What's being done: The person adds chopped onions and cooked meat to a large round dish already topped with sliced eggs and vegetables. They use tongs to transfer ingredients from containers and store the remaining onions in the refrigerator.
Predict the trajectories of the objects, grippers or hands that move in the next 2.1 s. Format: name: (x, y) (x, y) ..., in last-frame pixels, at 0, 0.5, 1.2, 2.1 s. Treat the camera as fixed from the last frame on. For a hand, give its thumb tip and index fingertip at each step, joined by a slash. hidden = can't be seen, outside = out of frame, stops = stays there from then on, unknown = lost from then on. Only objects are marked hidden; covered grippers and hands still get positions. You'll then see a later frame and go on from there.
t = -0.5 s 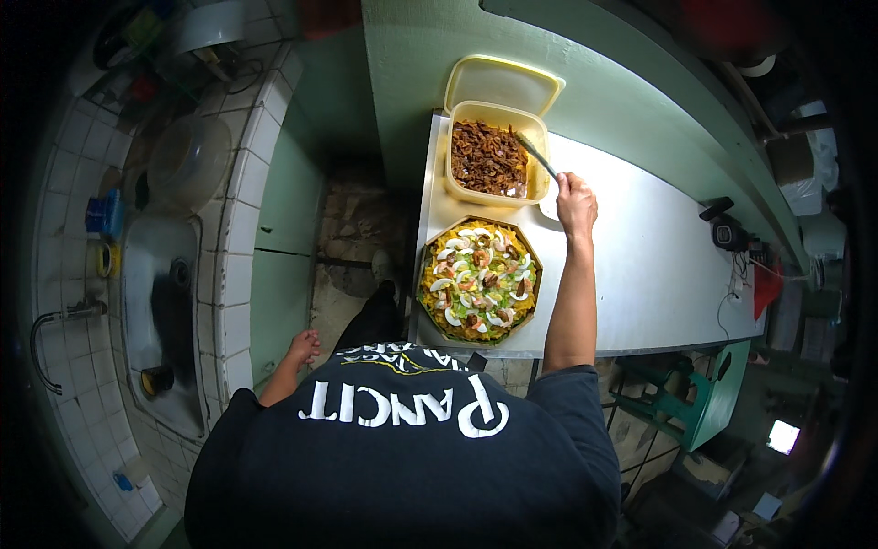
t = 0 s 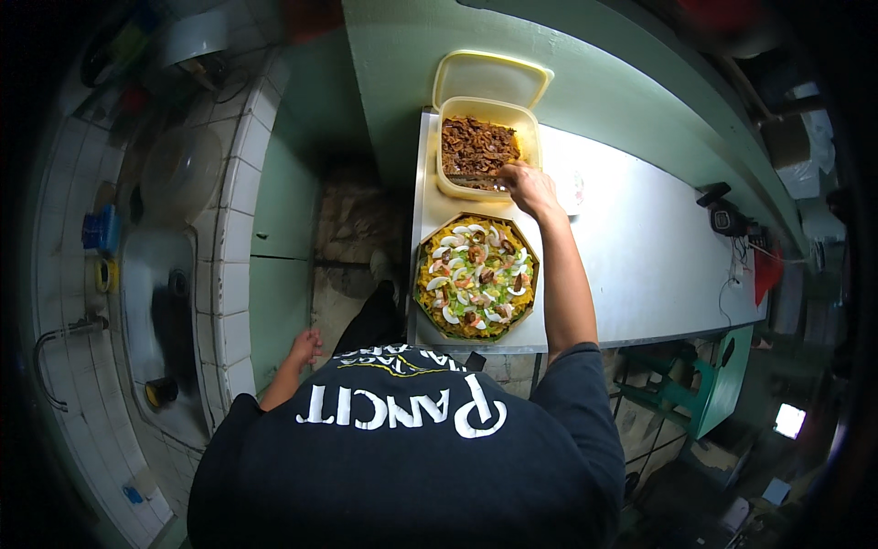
metal tongs: (479, 178) (507, 167) (502, 145) (503, 297)
right hand: (507, 176)/(507, 174) (531, 173)/(534, 172) (528, 157)/(530, 159) (530, 313)/(531, 313)

